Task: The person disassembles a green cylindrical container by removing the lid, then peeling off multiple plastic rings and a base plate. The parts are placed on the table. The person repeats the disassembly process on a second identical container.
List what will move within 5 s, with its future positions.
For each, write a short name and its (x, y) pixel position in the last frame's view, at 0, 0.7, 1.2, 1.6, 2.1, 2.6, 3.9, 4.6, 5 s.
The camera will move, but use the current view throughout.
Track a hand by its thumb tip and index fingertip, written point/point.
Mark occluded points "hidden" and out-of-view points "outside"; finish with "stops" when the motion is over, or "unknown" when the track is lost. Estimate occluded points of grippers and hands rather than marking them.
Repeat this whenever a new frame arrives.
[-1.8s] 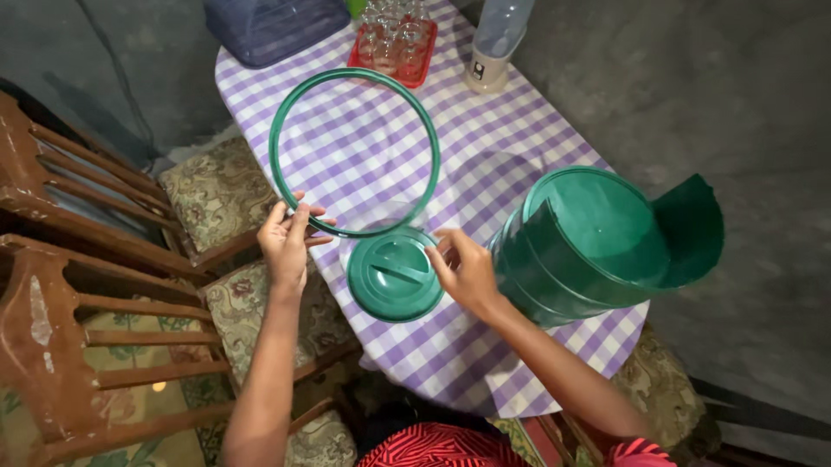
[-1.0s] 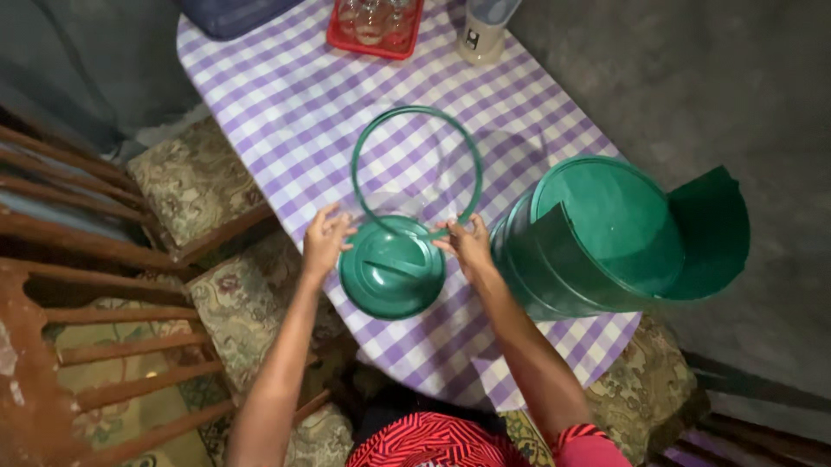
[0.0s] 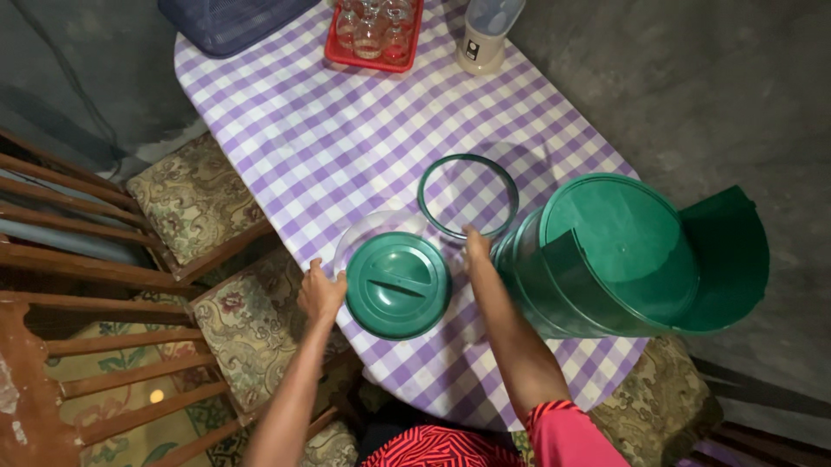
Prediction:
curved green plastic panel: (725, 272) (725, 272) (721, 274) (729, 252) (727, 255) (716, 247) (732, 245) (735, 239) (731, 236)
green tiered cylindrical container: (567, 275) (567, 275) (571, 267) (586, 282) (588, 277) stops
flat round green base plate: (619, 249) (619, 249) (630, 237) (641, 257) (637, 255) (630, 250) (633, 249) stops
left hand: (343, 271)/(317, 257) (521, 211)/(521, 198) (574, 205)/(573, 187) (572, 263)/(552, 232) (582, 281)/(590, 238) (619, 343)/(615, 281) (610, 343)/(613, 281) (613, 340)/(611, 283) (611, 341)/(597, 290)
right hand: (465, 223)/(463, 225) (601, 312)/(629, 284) (635, 324)/(627, 285) (723, 362)/(701, 340) (616, 335)/(636, 316) (613, 332)/(634, 321) (620, 341)/(626, 330) (626, 340)/(630, 326) (624, 330)/(614, 309)

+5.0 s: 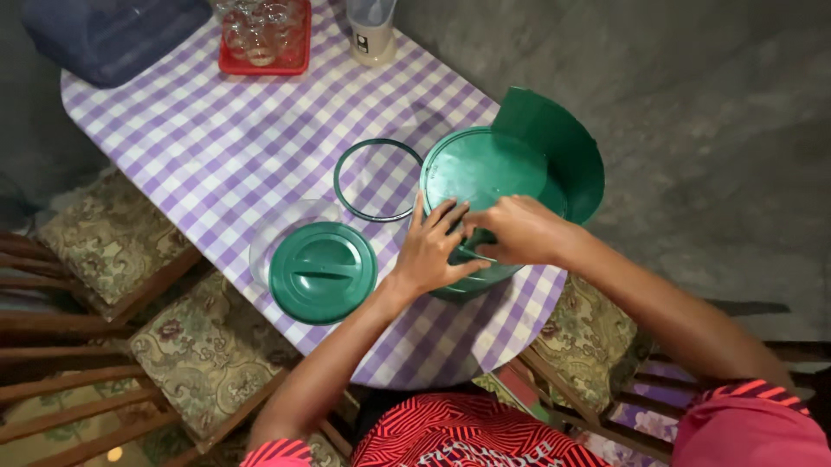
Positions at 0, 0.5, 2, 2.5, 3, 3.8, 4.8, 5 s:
curved green plastic panel: (574, 166) (578, 171) (594, 171) (593, 166) (583, 171) (570, 169) (575, 161) (567, 161)
green tiered cylindrical container: (478, 227) (481, 227) (494, 233) (502, 236) (494, 246) (503, 262) stops
flat round green base plate: (491, 184) (496, 189) (514, 191) (531, 198) (519, 214) (525, 235) (523, 239) (517, 238)
left hand: (485, 269)/(468, 229) (466, 265)/(473, 230) (485, 279)/(480, 225) (456, 203)/(451, 160) (451, 201)/(439, 188) (476, 203)/(453, 171) (575, 239)/(545, 178) (564, 238)/(540, 180)
right hand: (483, 252)/(473, 237) (469, 260)/(470, 253) (481, 251)/(476, 236) (606, 174)/(630, 133) (601, 173)/(582, 136) (571, 184)/(578, 127) (599, 177)/(590, 158) (562, 162)/(549, 130)

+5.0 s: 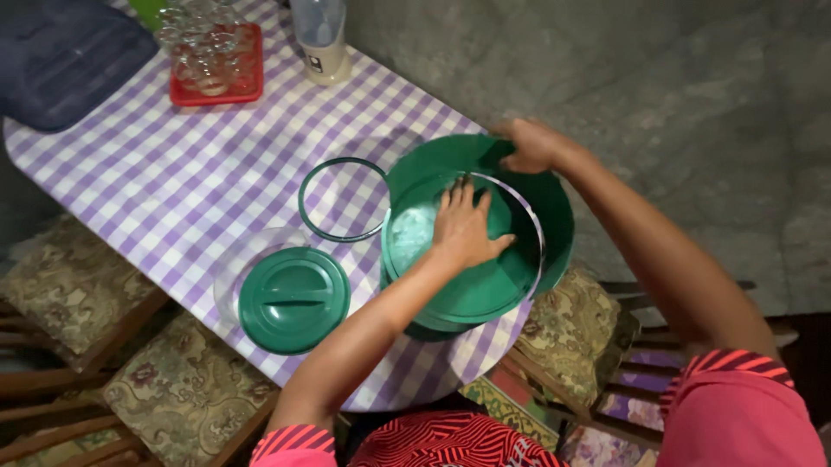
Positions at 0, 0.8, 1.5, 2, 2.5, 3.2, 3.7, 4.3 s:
curved green plastic panel: (509, 162) (494, 176) (511, 160) (510, 170) (434, 238) (162, 216) (142, 171) (142, 119)
left hand: (513, 239)/(484, 184) (482, 238)/(448, 184) (484, 234)/(448, 180) (435, 219)/(419, 218) (334, 255)/(328, 245) (109, 294)/(111, 301) (89, 261)/(104, 265) (159, 237)/(138, 223)
right hand: (504, 164)/(489, 133) (438, 160)/(423, 147) (430, 120)/(423, 110) (463, 142)/(468, 135) (382, 228)/(370, 221) (266, 239)/(284, 199) (261, 181)/(265, 172) (242, 137)/(238, 125)

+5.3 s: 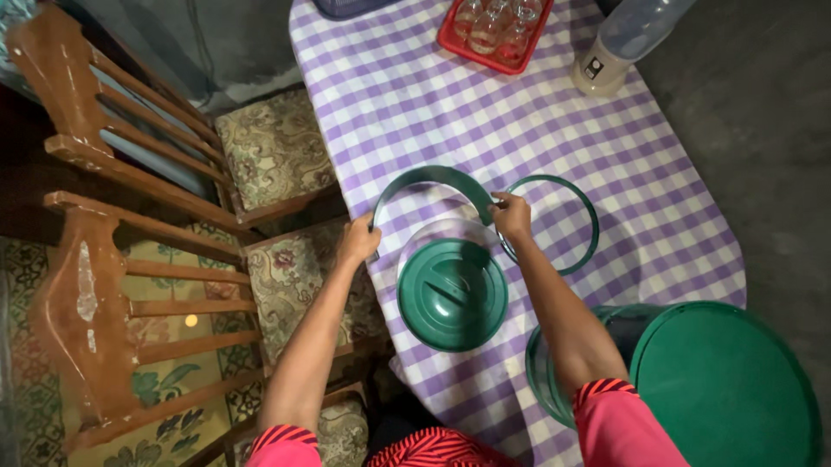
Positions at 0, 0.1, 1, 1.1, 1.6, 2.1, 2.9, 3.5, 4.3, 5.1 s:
green tiered cylindrical container: (662, 383) (662, 383) (662, 383) (662, 383) (662, 383) (662, 383) (660, 388) (673, 399) (708, 426) (699, 407)
flat round green base plate: (725, 396) (725, 396) (725, 396) (725, 396) (725, 396) (725, 396) (724, 385) (736, 404) (777, 433) (778, 416)
left hand: (377, 229)/(376, 214) (378, 229)/(376, 214) (399, 268)/(394, 271) (400, 267)/(393, 267) (416, 265)/(404, 259) (601, 366)/(593, 317) (642, 374)/(635, 302) (649, 411)/(627, 351) (671, 458)/(711, 347) (645, 380)/(666, 293)
right hand: (491, 207)/(493, 194) (490, 205)/(494, 195) (494, 239)/(498, 236) (494, 237)/(498, 236) (491, 261)/(493, 250) outside outside outside/(674, 456) outside (676, 466)/(685, 415)

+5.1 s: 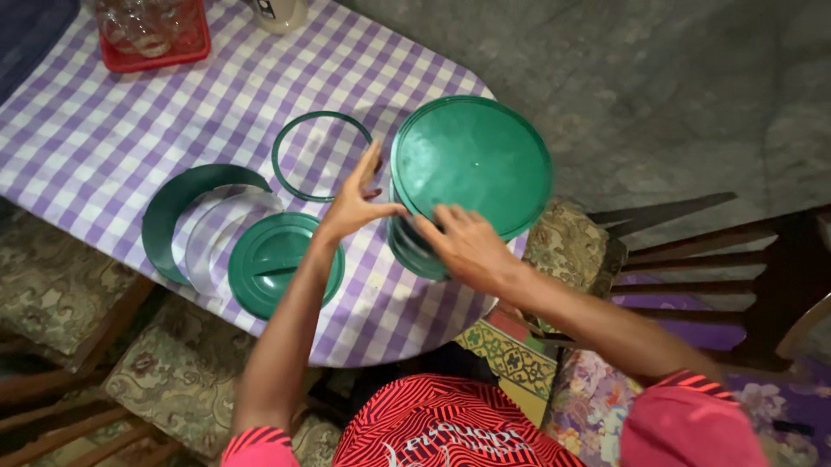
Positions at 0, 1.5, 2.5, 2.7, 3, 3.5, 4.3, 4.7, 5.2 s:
green tiered cylindrical container: (454, 201) (451, 195) (444, 199) (456, 204) (469, 208) (462, 205) (433, 199) (413, 194) (401, 185)
flat round green base plate: (473, 167) (464, 159) (458, 167) (470, 179) (483, 184) (475, 178) (440, 170) (416, 157) (402, 146)
left hand: (403, 212)/(375, 141) (433, 234)/(375, 167) (393, 213)/(369, 162) (420, 239)/(386, 194) (429, 245)/(398, 205) (402, 217)/(388, 174) (418, 242)/(369, 208) (362, 211)/(332, 174) (338, 189)/(317, 156)
right hand: (443, 251)/(415, 214) (465, 246)/(456, 224) (456, 252)/(445, 231) (462, 271)/(453, 236) (460, 269)/(450, 238) (476, 273)/(462, 241) (442, 260)/(433, 234) (446, 241)/(436, 216) (441, 221)/(439, 206)

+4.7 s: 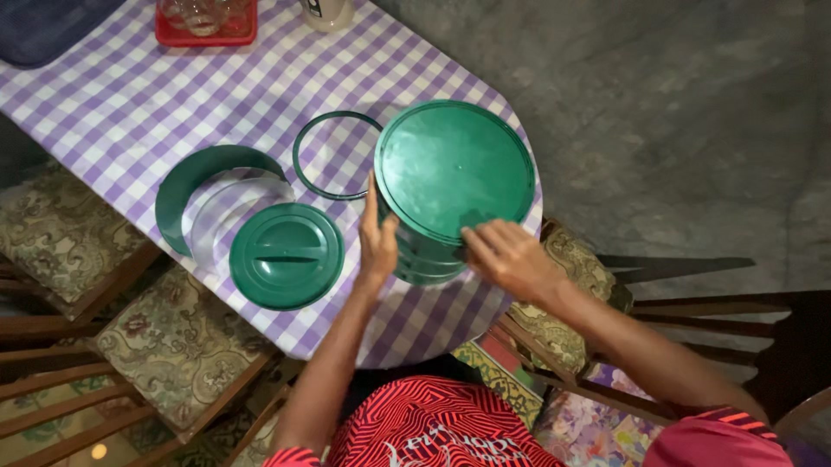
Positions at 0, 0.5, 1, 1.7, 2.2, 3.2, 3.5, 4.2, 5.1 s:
green tiered cylindrical container: (444, 205) (434, 194) (432, 193) (429, 191) (426, 189) (427, 179) (429, 179) (444, 174) (437, 173)
flat round green base plate: (456, 170) (443, 157) (441, 158) (436, 156) (434, 152) (433, 145) (437, 143) (456, 139) (450, 142)
left hand: (394, 212)/(371, 172) (375, 188)/(360, 153) (416, 228)/(366, 189) (406, 223)/(362, 181) (378, 203)/(354, 159) (401, 209)/(349, 157) (384, 193)/(352, 134) (422, 205)/(375, 162) (381, 171)/(368, 145)
right hand: (469, 255)/(465, 229) (469, 235)/(469, 220) (465, 242)/(443, 218) (473, 229)/(468, 219) (465, 224)/(461, 210) (496, 199)/(476, 181) (486, 211)/(467, 194) (453, 224)/(440, 200) (492, 201)/(490, 197)

